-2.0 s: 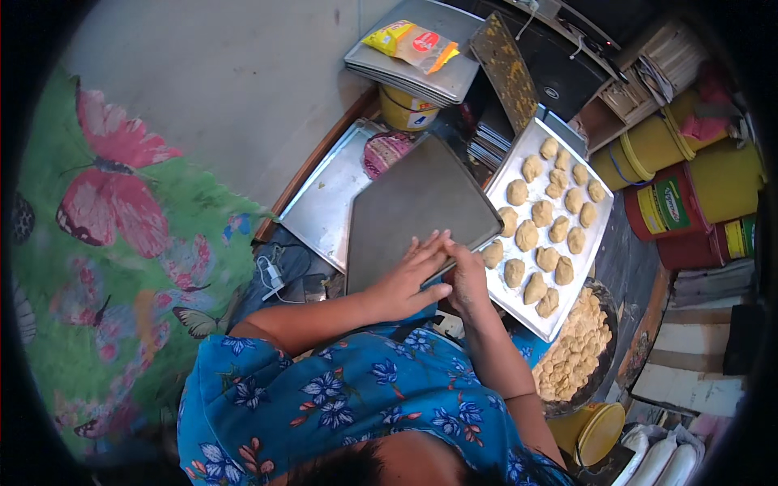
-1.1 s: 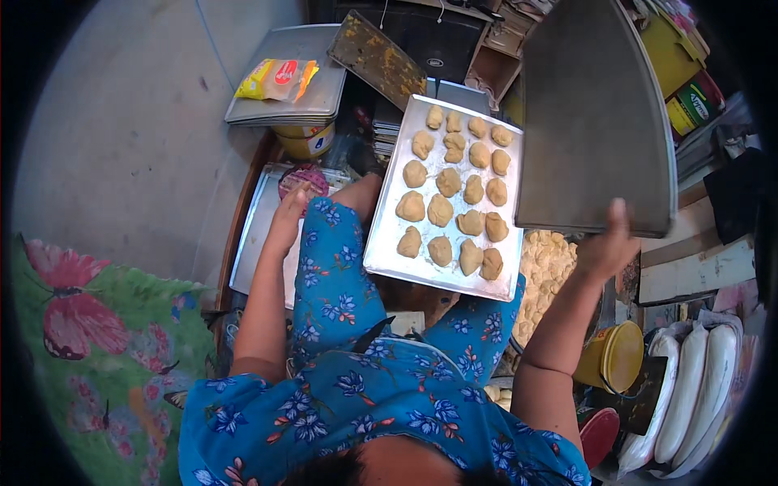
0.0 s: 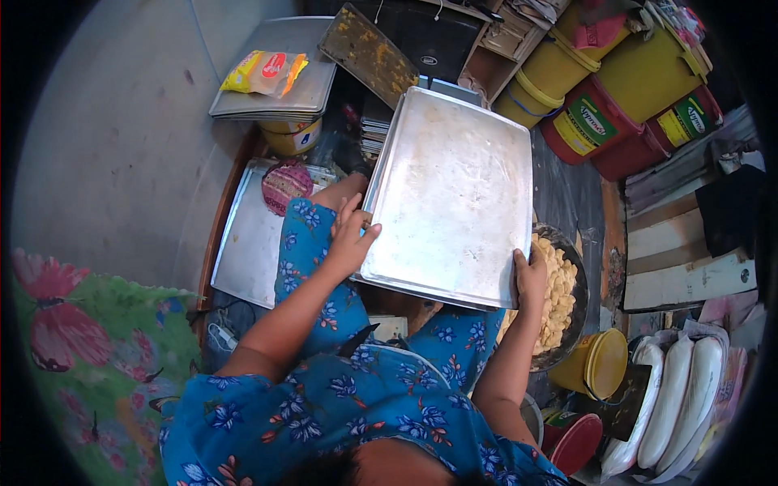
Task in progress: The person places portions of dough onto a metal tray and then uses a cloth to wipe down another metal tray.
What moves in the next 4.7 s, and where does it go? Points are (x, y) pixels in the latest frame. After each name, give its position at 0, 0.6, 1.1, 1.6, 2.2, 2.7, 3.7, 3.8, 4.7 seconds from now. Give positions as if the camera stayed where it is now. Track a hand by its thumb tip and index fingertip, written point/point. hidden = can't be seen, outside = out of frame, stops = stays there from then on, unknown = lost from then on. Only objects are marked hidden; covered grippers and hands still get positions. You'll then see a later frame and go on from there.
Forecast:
silver baking tray: (453, 197) (431, 199) (435, 202) (436, 207) (443, 214) (447, 203) (477, 185) stops
left hand: (378, 227)/(370, 220) (357, 223)/(349, 201) (346, 205)/(355, 200) (378, 245)/(369, 201) (376, 250)/(373, 210) (394, 235)/(390, 192) (552, 230)/(556, 256) (540, 272)/(547, 238) (547, 245)/(552, 233)
right hand: (516, 249)/(526, 240) (539, 152)/(595, 139) (345, 258)/(354, 217) (426, 158)/(451, 135) (508, 142)/(526, 133) (403, 289)/(410, 249) (509, 295)/(532, 275) (516, 329)/(533, 322) (549, 266)/(553, 268)

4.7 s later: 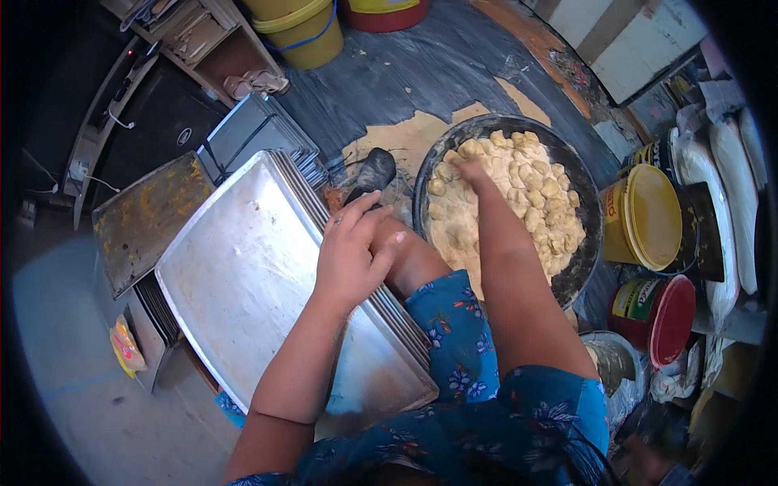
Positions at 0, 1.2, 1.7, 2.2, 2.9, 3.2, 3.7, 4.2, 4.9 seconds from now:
left hand: (397, 235)/(386, 206) (350, 246)/(341, 222) (352, 245)/(340, 221) (353, 245)/(341, 221) (351, 246)/(340, 223) (358, 246)/(345, 222) (347, 247)/(336, 223) (345, 245)/(335, 222) unknown
right hand: (448, 157)/(456, 148) (416, 222)/(413, 198) (415, 219)/(413, 204) (394, 214)/(392, 205) (402, 222)/(400, 215) (415, 198)/(417, 183) (420, 261)/(407, 245) (421, 283)/(416, 263) (440, 252)/(449, 229)

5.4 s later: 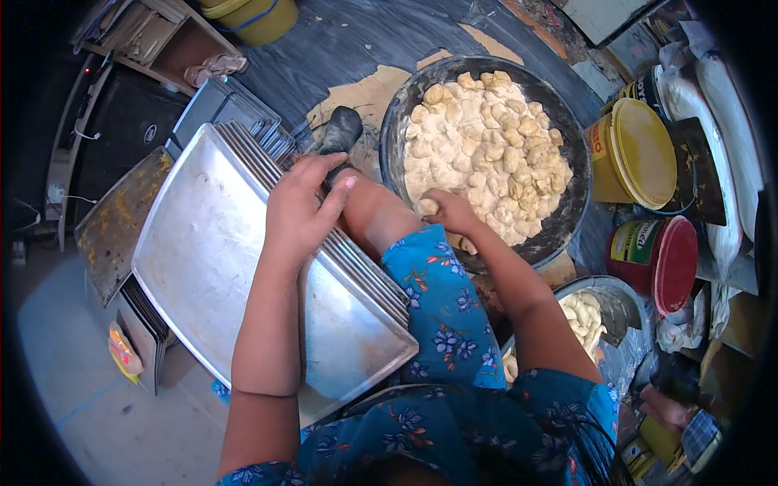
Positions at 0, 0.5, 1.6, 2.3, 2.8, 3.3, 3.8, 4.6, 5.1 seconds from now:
large clump of dough pieces: hidden hidden hidden hidden hidden hidden (487, 140) (241, 284) (240, 292)
left hand: (352, 177)/(341, 154) (341, 179)/(331, 156) (344, 175)/(336, 150) (346, 172)/(334, 148) (351, 173)/(340, 149) (312, 222)/(293, 187) (255, 249)/(228, 230) (216, 269)/(192, 254) (219, 292)/(197, 267)
right hand: (425, 215)/(425, 192) (459, 169)/(467, 158) (437, 230)/(442, 205) (455, 212)/(470, 186) (457, 245)/(471, 216) (494, 214)/(500, 196) (495, 164)/(494, 116) (261, 197)/(258, 147) (439, 202)/(457, 179)

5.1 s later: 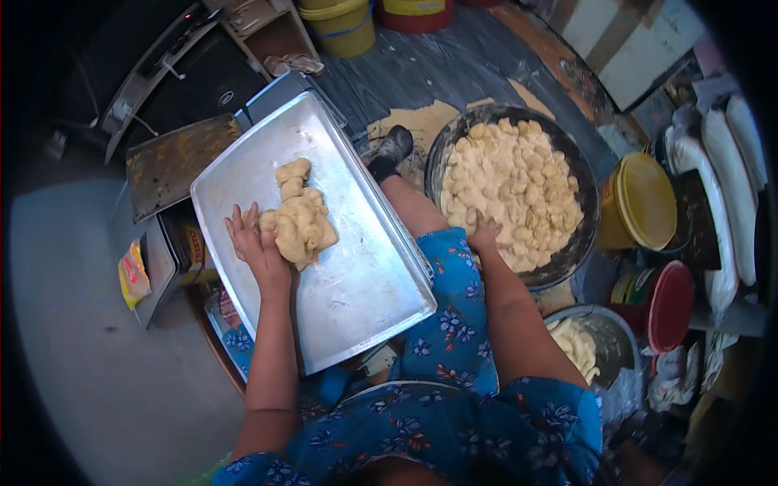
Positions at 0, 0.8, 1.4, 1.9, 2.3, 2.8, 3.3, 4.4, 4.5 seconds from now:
handful of dough pieces: hidden hidden hidden (499, 237) (374, 143) (295, 219) (321, 224) stops
dough ball: hidden hidden hidden hidden hidden (238, 221) (216, 182) (212, 195) (212, 196)
dough ball: hidden hidden hidden hidden hidden hidden (273, 215) (238, 150) (239, 146)
left hand: (280, 219)/(264, 195) (272, 221)/(259, 200) (274, 218)/(260, 199) (291, 211)/(272, 194) (300, 196)/(283, 184) (273, 216)/(262, 199) (239, 175)/(236, 158) stops
right hand: (472, 226)/(491, 210) (450, 196)/(462, 175) (468, 238)/(466, 229) (491, 227)/(495, 215) (358, 183)/(353, 146) (290, 234)/(270, 187) (289, 214)/(287, 190) (252, 156)/(249, 127) (248, 143)/(250, 111)

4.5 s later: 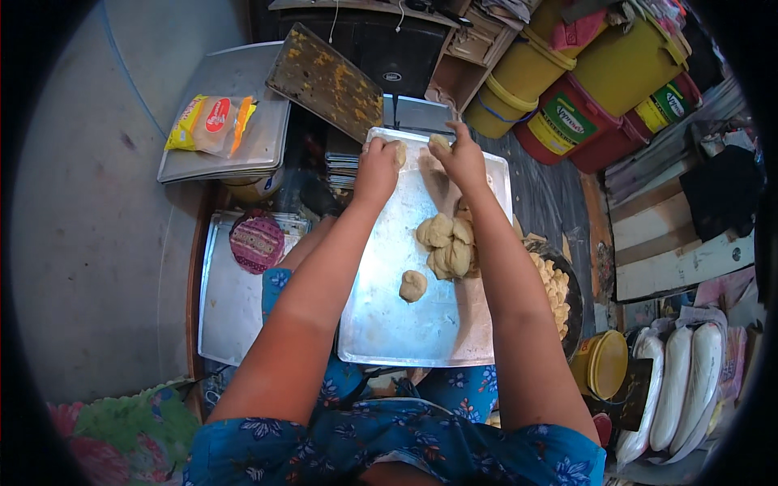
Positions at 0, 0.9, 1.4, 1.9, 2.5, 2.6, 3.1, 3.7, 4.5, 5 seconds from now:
dough ball: (372, 151) (385, 147) stops
dough ball: (397, 153) (423, 155) stops
dough ball: (439, 146) (453, 162) stops
dough ball: hidden hidden hidden hidden (402, 192) (403, 193) (421, 188) stops
dough ball: hidden hidden hidden hidden (420, 177) (419, 178) (444, 191) (454, 185) (454, 194) (454, 194)
left hand: (396, 156)/(397, 143) (426, 164)/(427, 149) (447, 192)/(449, 171) (441, 197)/(439, 179) (396, 182)/(382, 178) (393, 182)/(379, 176) (389, 178)/(379, 172) (389, 177)/(390, 161) (416, 201)/(416, 182) (408, 165)/(393, 143)
right hand: (432, 146)/(448, 125) (456, 163)/(464, 147) (479, 170)/(483, 160) (466, 183)/(476, 159) (410, 209)/(415, 177) (407, 211)/(415, 174) (433, 194)/(436, 181) (447, 184)/(455, 174) (471, 222)/(475, 216) (458, 224)/(466, 217)

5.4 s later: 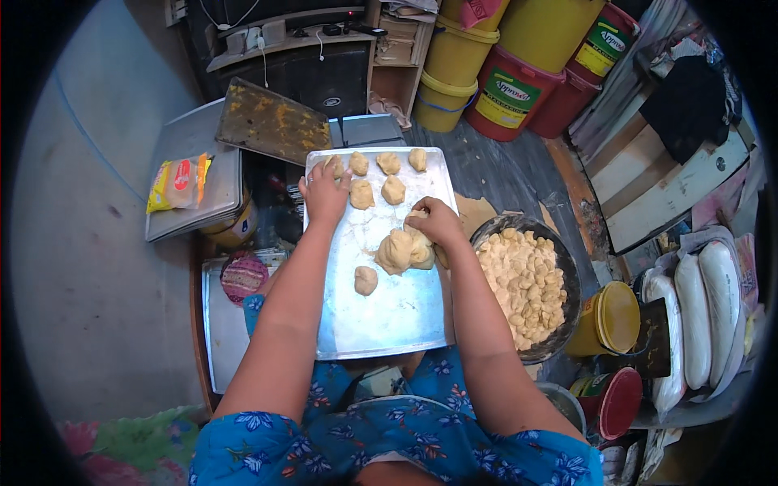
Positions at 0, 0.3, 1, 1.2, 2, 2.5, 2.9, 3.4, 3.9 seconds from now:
dough ball: (416, 220) (414, 222) (414, 221) (413, 221) (413, 222) (414, 222) (413, 222) (428, 198) (422, 185)
left hand: (348, 172)/(334, 158) (344, 179)/(332, 162) (361, 184)/(350, 167) (361, 184)/(351, 169) (359, 182)/(353, 170) (360, 183)/(351, 170) (359, 183)/(350, 171) (368, 196)/(359, 180) (370, 195)/(362, 180)
right hand: (407, 219)/(417, 210) (405, 221)/(415, 211) (404, 221)/(415, 210) (406, 221)/(415, 210) (406, 220)/(415, 210) (406, 220)/(416, 210) (403, 223)/(415, 212) (429, 186)/(431, 185) (427, 186)/(427, 170)

